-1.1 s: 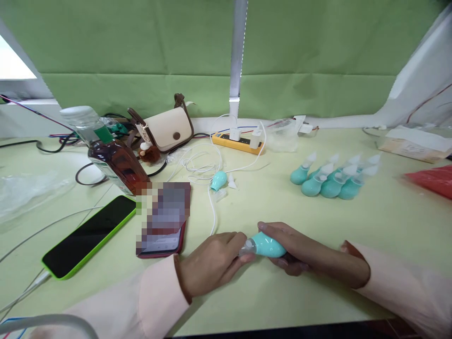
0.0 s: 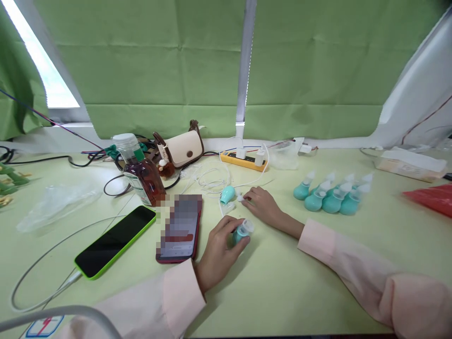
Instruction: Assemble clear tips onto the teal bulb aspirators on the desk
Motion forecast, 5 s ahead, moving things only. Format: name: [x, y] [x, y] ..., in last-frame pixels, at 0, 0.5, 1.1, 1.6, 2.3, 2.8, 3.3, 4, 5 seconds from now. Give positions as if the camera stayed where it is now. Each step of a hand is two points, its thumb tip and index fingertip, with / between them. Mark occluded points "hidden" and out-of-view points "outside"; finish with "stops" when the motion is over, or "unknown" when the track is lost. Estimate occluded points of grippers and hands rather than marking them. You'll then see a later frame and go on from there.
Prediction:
teal bulb aspirator with clear neck: [242, 233] [245, 247] [247, 258] [239, 245] [237, 248] [241, 255] [241, 258] [290, 190] [289, 190]
white pointed nozzle tip: [240, 198] [240, 198] [240, 198] [250, 215] [267, 236] [271, 243] [272, 247] hidden [296, 175]
left hand: [247, 237]/[250, 227] [259, 251]/[257, 242] [260, 261]/[257, 259] [252, 244]/[253, 238] [255, 248]/[254, 245] [259, 255]/[261, 254] [261, 259]/[262, 260] [249, 247]/[258, 242] [249, 249]/[259, 252]
right hand: [243, 200]/[244, 202] [264, 244]/[262, 247] [264, 246]/[261, 256] [256, 218]/[251, 213] [273, 241]/[268, 236] [275, 253]/[267, 248] [275, 257]/[269, 254] [305, 178]/[305, 180] [259, 200]/[250, 191]

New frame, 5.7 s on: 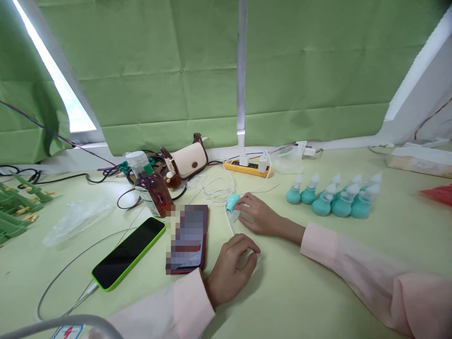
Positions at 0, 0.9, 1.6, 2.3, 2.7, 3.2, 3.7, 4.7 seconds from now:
clear plastic connector: [234, 216] [250, 240] [257, 248] [265, 255] [266, 256] [265, 256] [264, 258] [258, 249]
left hand: [253, 255]/[262, 257] [256, 246]/[256, 235] [264, 250]/[258, 238] [271, 255]/[264, 245] [272, 258]/[263, 247] [275, 266]/[268, 248] [273, 265]/[268, 249] [266, 256]/[259, 243]
right hand: [241, 217]/[234, 210] [253, 214]/[248, 199] [264, 241]/[263, 239] [274, 259]/[270, 258] [273, 261]/[271, 260] [276, 270]/[273, 266] [274, 274]/[274, 270] [244, 203]/[232, 199]

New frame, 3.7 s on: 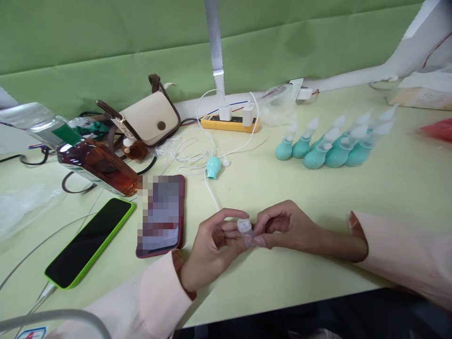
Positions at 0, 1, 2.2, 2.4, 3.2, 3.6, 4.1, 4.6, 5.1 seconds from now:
teal rubber bulb: [213, 168] [217, 169] [258, 231] [260, 241] [257, 239] [258, 240] [258, 246] [259, 250] [263, 254]
clear plastic connector: [246, 231] [239, 222] [232, 232] [232, 240] [233, 239] [232, 242] [233, 240] [234, 253] [234, 252]
left hand: [256, 240]/[250, 221] [248, 230]/[241, 214] [225, 219]/[231, 236] [223, 221]/[220, 244] [227, 225]/[228, 241] [229, 224]/[232, 241] [223, 218]/[213, 250] [223, 231]/[214, 265] [225, 228]/[217, 260]
right hand: [257, 248]/[257, 240] [224, 168]/[210, 165] [255, 239]/[251, 237] [253, 257]/[245, 241] [252, 253]/[249, 243] [247, 236]/[249, 241] [253, 250]/[245, 242] [244, 270]/[247, 249] [243, 251]/[245, 249]

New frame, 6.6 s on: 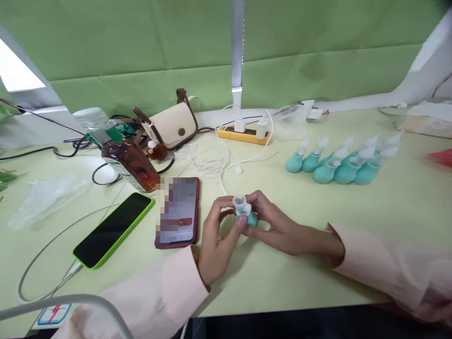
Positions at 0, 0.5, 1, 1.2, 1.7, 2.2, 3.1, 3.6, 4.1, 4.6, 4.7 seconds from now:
teal rubber bulb: [249, 218] [236, 227] [237, 232] [237, 234] [241, 247] [245, 253] [243, 251] [246, 255] [244, 256] [242, 255] [246, 253]
clear plastic connector: [241, 205] [248, 216] [251, 223] [252, 225] [258, 240] [260, 244] [262, 253] [262, 249] [259, 248] [259, 246] [262, 242]
white pointed nozzle tip: [238, 169] [238, 169] [240, 169] [251, 187] [278, 230] [275, 237] [271, 245] [280, 238] [278, 240] [276, 238] [279, 232]
left hand: [246, 216]/[244, 208] [249, 222]/[249, 215] [258, 230]/[255, 222] [260, 232]/[255, 223] [264, 243]/[266, 233] [261, 245]/[264, 233] [261, 248]/[264, 237] [273, 253]/[275, 249] [268, 252]/[270, 244] [264, 251]/[270, 239] [264, 251]/[268, 233]
right hand: [245, 227]/[242, 213] [237, 174]/[237, 170] [237, 173]/[237, 171] [253, 188]/[252, 190] [281, 235]/[273, 227] [284, 244]/[282, 244] [281, 254]/[284, 255] [287, 247]/[275, 241] [282, 250]/[270, 242] [279, 250]/[268, 243] [281, 239]/[270, 232]

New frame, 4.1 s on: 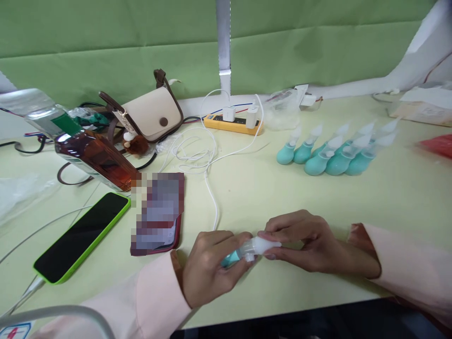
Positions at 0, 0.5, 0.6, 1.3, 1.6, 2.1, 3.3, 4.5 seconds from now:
teal rubber bulb: [230, 258] [229, 257] [233, 255] [234, 244] [236, 244] [240, 249] [245, 191] [254, 159]
clear plastic connector: [246, 250] [246, 247] [249, 244] [250, 234] [261, 236] [263, 241] [268, 176] [257, 146]
white pointed nozzle tip: [264, 245] [263, 242] [266, 235] [263, 225] [279, 230] [278, 237] [285, 165] [260, 136]
left hand: [254, 256]/[257, 247] [250, 256]/[257, 242] [251, 255]/[255, 235] [251, 247]/[249, 227] [252, 250]/[249, 236] [253, 254]/[252, 239] [226, 219]/[227, 193] [240, 243]/[254, 233]
right hand: [269, 256]/[256, 247] [265, 255]/[255, 248] [268, 243]/[256, 235] [262, 235]/[250, 221] [277, 236]/[266, 225] [266, 249]/[258, 239] [273, 178]/[272, 149] [284, 146]/[288, 149]

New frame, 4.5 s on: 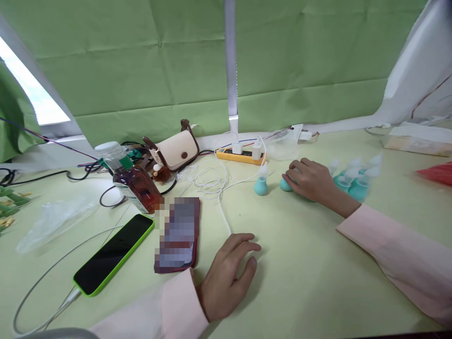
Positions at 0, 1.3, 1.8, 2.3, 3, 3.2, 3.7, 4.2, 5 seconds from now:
teal bulb aspirator with clear neck: [286, 184] hidden [273, 306] [266, 254] [270, 259] [263, 258] [264, 258] [261, 258] [252, 242]
white pointed nozzle tip: hidden hidden hidden hidden hidden [290, 250] [292, 248] [289, 242] [274, 219]
teal bulb aspirator with clear neck: hidden hidden [264, 264] [282, 255] [257, 232] [261, 234] [256, 231] [256, 232] [245, 222]
white pointed nozzle tip: hidden hidden hidden hidden hidden hidden [279, 230] [274, 226] [274, 219]
left hand: [253, 261]/[264, 252] [290, 327]/[292, 261] [285, 322]/[291, 267] [271, 262]/[267, 231] [270, 272]/[268, 237] [260, 266]/[270, 253] [265, 262]/[272, 243] [259, 260]/[272, 249] [257, 244]/[258, 232]

